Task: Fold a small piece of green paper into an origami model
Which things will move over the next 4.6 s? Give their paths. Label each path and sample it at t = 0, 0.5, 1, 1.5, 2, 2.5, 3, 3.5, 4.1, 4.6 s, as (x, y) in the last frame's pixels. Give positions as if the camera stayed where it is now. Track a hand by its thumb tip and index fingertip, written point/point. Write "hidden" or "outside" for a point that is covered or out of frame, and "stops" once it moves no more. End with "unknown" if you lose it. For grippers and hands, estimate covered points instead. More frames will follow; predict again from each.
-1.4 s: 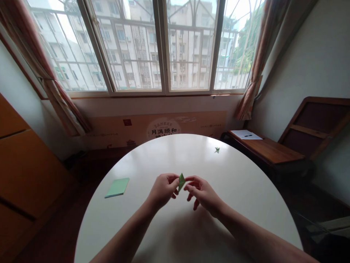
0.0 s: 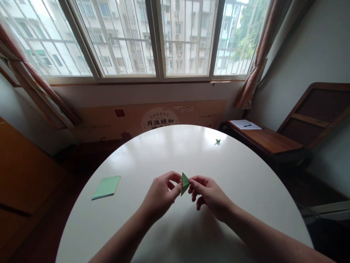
small folded green paper: (185, 183) (182, 183) (185, 182) (190, 177) (190, 180) (191, 184) (192, 182) (193, 186) (192, 177) (190, 183)
left hand: (186, 185)/(185, 185) (183, 187)/(185, 179) (182, 182)/(176, 185) (184, 186)/(191, 180) (192, 185)/(195, 181) (185, 184)/(194, 186) (187, 190)/(196, 185) (188, 194)/(199, 187) (181, 178)/(183, 172) (192, 183)/(192, 188)
right hand: (188, 181)/(186, 187) (189, 182)/(185, 185) (189, 183)/(185, 185) (196, 180)/(191, 177) (195, 184)/(192, 179) (200, 179)/(195, 180) (200, 183)/(196, 178) (200, 184)/(196, 179) (199, 174)/(195, 176) (195, 178)/(191, 180)

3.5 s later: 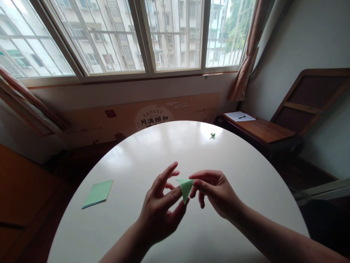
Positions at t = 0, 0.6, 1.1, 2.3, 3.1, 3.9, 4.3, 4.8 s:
small folded green paper: (186, 188) (185, 178) (183, 184) (183, 187) (186, 190) stops
left hand: (181, 196)/(191, 188) (172, 180)/(175, 173) (185, 184)/(186, 189) (181, 189)/(183, 190) (184, 191)/(185, 193) (181, 188)/(183, 193) (181, 185)/(185, 190) (181, 186)/(183, 188)
right hand: (193, 185)/(189, 180) (191, 174)/(189, 175) (188, 179)/(185, 180) (185, 191)/(183, 187) (188, 191)/(186, 189) (190, 187)/(189, 186) stops

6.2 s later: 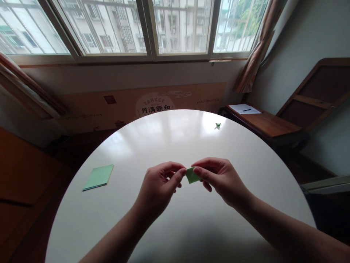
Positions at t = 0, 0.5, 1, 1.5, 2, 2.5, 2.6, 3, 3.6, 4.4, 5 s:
small folded green paper: (191, 175) (195, 180) (191, 168) (189, 175) (189, 177) (189, 172) (189, 174) (187, 175) (189, 175) (191, 182) (191, 180)
left hand: (186, 172)/(186, 174) (190, 178)/(191, 181) (189, 173)/(189, 177) (189, 173)/(189, 174) (189, 174)/(190, 176) (188, 171)/(190, 171) (189, 172)/(191, 171) (189, 172)/(191, 172) (190, 173)/(190, 175) (193, 176)/(192, 179) (190, 175)/(192, 177)
right hand: (194, 171)/(191, 170) (190, 174)/(190, 174) (188, 174)/(190, 179) (191, 177)/(190, 175) (191, 178)/(189, 173) (190, 178)/(189, 177) (188, 180)/(188, 179) (187, 183)/(187, 178) (187, 183)/(188, 180) (190, 176)/(191, 177) (192, 174)/(190, 174)

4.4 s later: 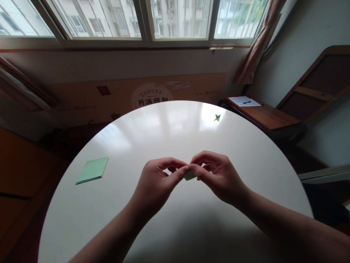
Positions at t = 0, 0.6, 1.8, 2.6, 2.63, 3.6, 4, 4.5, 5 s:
small folded green paper: (189, 175) (189, 173) (187, 172) (190, 173) (190, 174) (190, 175) (189, 173) (186, 165) (187, 168)
left hand: (191, 169)/(190, 172) (188, 168)/(190, 170) (186, 168)/(186, 171) (185, 169)/(186, 172) (185, 169)/(186, 173) (185, 168)/(187, 174) (187, 166)/(187, 173) (185, 162)/(185, 169) (186, 165)/(186, 171)
right hand: (188, 169)/(189, 170) (189, 167)/(188, 166) (188, 170)/(186, 169) (189, 167)/(189, 168) (189, 167)/(189, 169) (190, 170)/(191, 173) (191, 166)/(192, 170) (191, 161)/(194, 168) (188, 164)/(187, 166)

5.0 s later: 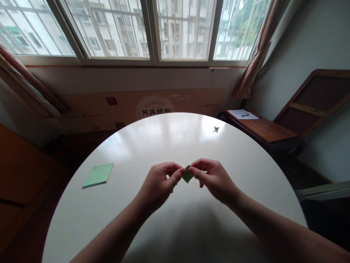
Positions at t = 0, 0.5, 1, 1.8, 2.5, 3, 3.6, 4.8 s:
left hand: (186, 171)/(186, 176) (183, 169)/(183, 172) (184, 169)/(185, 176) (186, 173)/(186, 178) (188, 171)/(189, 169) (187, 170)/(188, 174) (185, 168)/(184, 168) (186, 173)/(188, 166)
right hand: (188, 170)/(187, 172) (190, 172)/(188, 170) (188, 177)/(188, 176) (191, 176)/(195, 181) (193, 164)/(196, 171) (190, 171)/(188, 164) (189, 173)/(189, 166) (192, 173)/(190, 168)

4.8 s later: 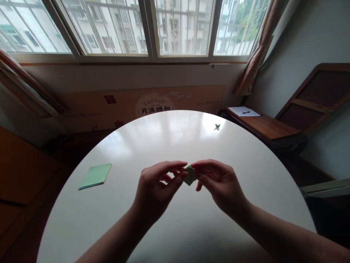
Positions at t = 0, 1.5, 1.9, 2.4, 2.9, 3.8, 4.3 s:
left hand: (186, 174)/(188, 167) (185, 183)/(192, 183) (189, 181)/(191, 179) (188, 183)/(188, 178) (189, 182)/(189, 177) (188, 179)/(190, 180) (188, 178)/(189, 175)
right hand: (193, 174)/(191, 168) (196, 171)/(193, 168) (198, 172)/(195, 167) (196, 184)/(194, 171) (197, 183)/(194, 174) (200, 179)/(191, 174) (197, 183)/(192, 176)

